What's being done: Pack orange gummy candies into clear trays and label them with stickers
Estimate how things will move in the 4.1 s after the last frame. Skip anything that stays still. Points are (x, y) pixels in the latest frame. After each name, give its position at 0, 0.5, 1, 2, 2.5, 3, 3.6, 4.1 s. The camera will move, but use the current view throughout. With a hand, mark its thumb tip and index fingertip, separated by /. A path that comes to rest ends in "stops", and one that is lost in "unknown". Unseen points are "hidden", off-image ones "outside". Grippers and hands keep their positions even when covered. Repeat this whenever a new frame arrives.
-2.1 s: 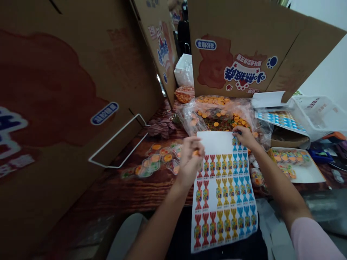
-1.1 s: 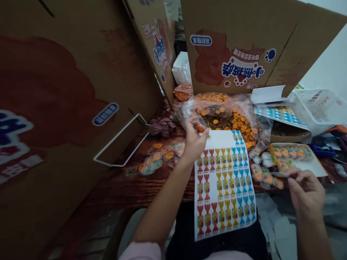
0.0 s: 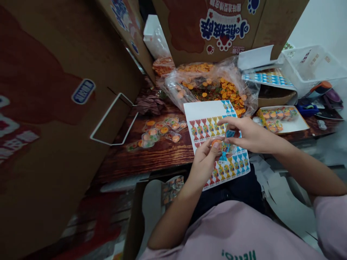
clear tray of orange gummy candy: (218, 144) (217, 140) (215, 144) (215, 149) (218, 153) (216, 155) (212, 151) (212, 155)
blue candy-shaped sticker: (228, 140) (228, 145) (217, 150) (208, 145) (219, 151) (219, 156) (216, 154) (213, 155)
left hand: (220, 142)/(224, 140) (215, 145)/(211, 143) (215, 153)/(214, 158) (212, 149)/(210, 145) (221, 155)/(219, 152) (211, 154)/(221, 153) (210, 151)/(220, 150) (202, 150)/(209, 149)
right hand: (226, 139)/(215, 127) (233, 145)/(240, 136) (222, 150)/(231, 139) (231, 159)/(230, 146) (221, 156)/(223, 147) (221, 151)/(226, 143) (221, 165)/(213, 161) (216, 156)/(211, 156)

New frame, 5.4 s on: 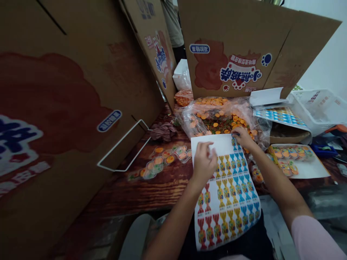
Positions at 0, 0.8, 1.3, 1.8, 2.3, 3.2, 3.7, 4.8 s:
white sheet of candy-shaped stickers: (227, 189) (216, 183) (215, 183) (215, 182) (213, 180) stops
clear tray of orange gummy candy: (210, 152) hidden hidden hidden (215, 142) (228, 199) (239, 207) (234, 219)
blue candy-shaped sticker: (234, 142) (233, 143) (235, 138) (236, 136) (258, 186) (234, 219) (247, 218) (230, 230)
left hand: (214, 150)/(213, 143) (226, 135)/(228, 136) (223, 134)/(225, 133) (225, 133)/(226, 134) (224, 141)/(217, 131) (236, 211)/(234, 196) (241, 224)/(242, 199) (237, 220)/(235, 213)
right hand: (234, 134)/(230, 134) (236, 141)/(230, 134) (239, 150)/(239, 152) (232, 144)/(229, 140) (262, 179)/(265, 177) (238, 213)/(259, 185) (239, 211)/(257, 185) (236, 226)/(257, 186)

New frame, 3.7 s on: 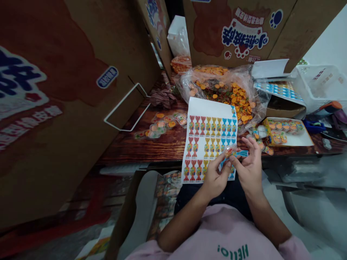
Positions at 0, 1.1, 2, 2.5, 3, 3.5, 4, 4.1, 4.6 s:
clear tray of orange gummy candy: (232, 152) (227, 160) (228, 151) (226, 150) (261, 130) hidden hidden hidden hidden
clear tray of orange gummy candy: hidden hidden hidden hidden hidden (179, 114) (223, 102) (223, 101) (224, 104)
blue candy-shaped sticker: (237, 154) (224, 161) (230, 155) (227, 151) (259, 128) hidden hidden hidden hidden
left hand: (233, 162)/(235, 148) (230, 159)/(228, 160) (230, 157)/(231, 155) (225, 155)/(225, 156) (166, 130)/(156, 124) (181, 117)/(173, 109) (227, 104)/(221, 99) (225, 102)/(220, 99) (224, 108)/(223, 103)
right hand: (232, 155)/(249, 138) (229, 161)/(249, 139) (234, 162)/(229, 157) (225, 157)/(226, 146) (259, 127)/(262, 124) (230, 110)/(227, 106) (230, 106)/(228, 107) (230, 111)/(227, 110) (229, 105)/(227, 107)

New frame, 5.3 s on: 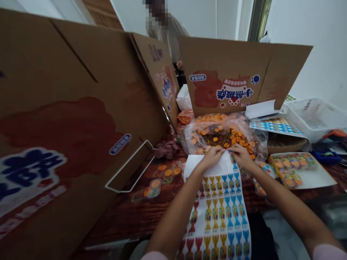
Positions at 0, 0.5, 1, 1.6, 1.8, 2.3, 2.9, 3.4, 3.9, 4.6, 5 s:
white sheet of candy-shaped stickers: (216, 209) (215, 210) (214, 222) (213, 210) (217, 205) (216, 198) stops
clear tray of orange gummy candy: hidden hidden hidden hidden hidden (241, 152) (242, 200) (245, 211) (252, 228) (244, 221) (240, 222)
blue candy-shaped sticker: (233, 157) (233, 164) (261, 173) (260, 202) (246, 210) (256, 184) (241, 205) (244, 213) (249, 222) (245, 227) (238, 225)
left hand: (227, 149)/(222, 157) (227, 155)/(227, 161) (226, 164)/(226, 168) (241, 154)/(234, 153) (239, 149)/(236, 148) (247, 151)/(243, 149) (246, 214)/(240, 199) (246, 219)/(244, 212) (249, 224)/(246, 215) (243, 233)/(247, 242) (239, 228)/(234, 216)
right hand: (230, 152)/(225, 151) (232, 160)/(226, 157) (271, 184)/(267, 182) (267, 207)/(272, 198) (251, 212)/(254, 202) (262, 191)/(268, 183) (250, 208)/(255, 198) (253, 215)/(259, 203) (258, 243)/(263, 233) (247, 235)/(248, 229) (259, 224)/(268, 209)

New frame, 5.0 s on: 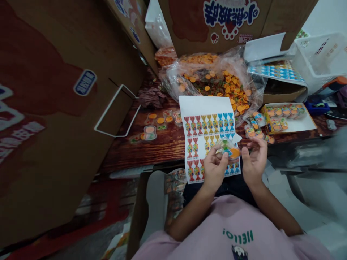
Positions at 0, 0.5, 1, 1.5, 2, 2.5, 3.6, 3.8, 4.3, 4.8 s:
clear tray of orange gummy candy: (228, 150) (225, 147) (224, 147) (222, 150) (224, 152) (226, 154) (235, 160) (237, 160) (235, 156) (268, 119)
blue candy-shaped sticker: (227, 152) (224, 148) (223, 151) (224, 152) (226, 153) (227, 156) (238, 160) (239, 158) (234, 156) hidden
left hand: (227, 152)/(224, 148) (221, 148)/(223, 145) (218, 146)/(220, 140) (227, 150)/(226, 145) (228, 155)/(227, 147) (227, 153)/(229, 146) (234, 158)/(239, 166) (236, 158)/(239, 168) (228, 152)/(238, 157) (159, 139)/(161, 142)
right hand: (244, 150)/(254, 139) (230, 157)/(224, 152) (230, 165)/(223, 165) (230, 159)/(220, 155) (230, 144)/(242, 127) (233, 150)/(234, 136) (246, 166)/(234, 161) (244, 169)/(235, 163) (242, 160)/(242, 145) (261, 124)/(265, 114)

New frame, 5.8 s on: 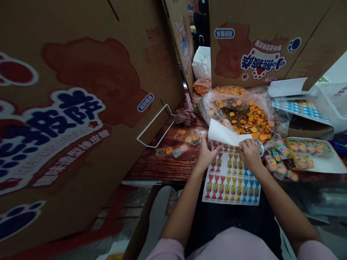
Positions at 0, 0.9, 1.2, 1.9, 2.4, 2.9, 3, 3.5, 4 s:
white sheet of candy-shaped stickers: (233, 165) outside (275, 241) (245, 191) (235, 187) stops
red candy-shaped sticker: (212, 149) (212, 149) (212, 149) (212, 149) (212, 149) (212, 149) (212, 149) (215, 161) (239, 204)
left hand: (220, 145)/(213, 137) (257, 194)/(252, 201) (236, 162)/(228, 170) (216, 147)/(215, 151) (212, 149)/(209, 150) (213, 148)/(212, 151) (212, 147)/(211, 150) (214, 145)/(213, 151) (185, 155)/(180, 145)
right hand: (239, 148)/(239, 146) (288, 199)/(284, 202) (272, 174)/(277, 178) (261, 145)/(262, 151) (258, 146)/(258, 152) (215, 155)/(211, 149) (215, 153)/(209, 149) (219, 163)/(216, 164) (246, 195)/(253, 191)

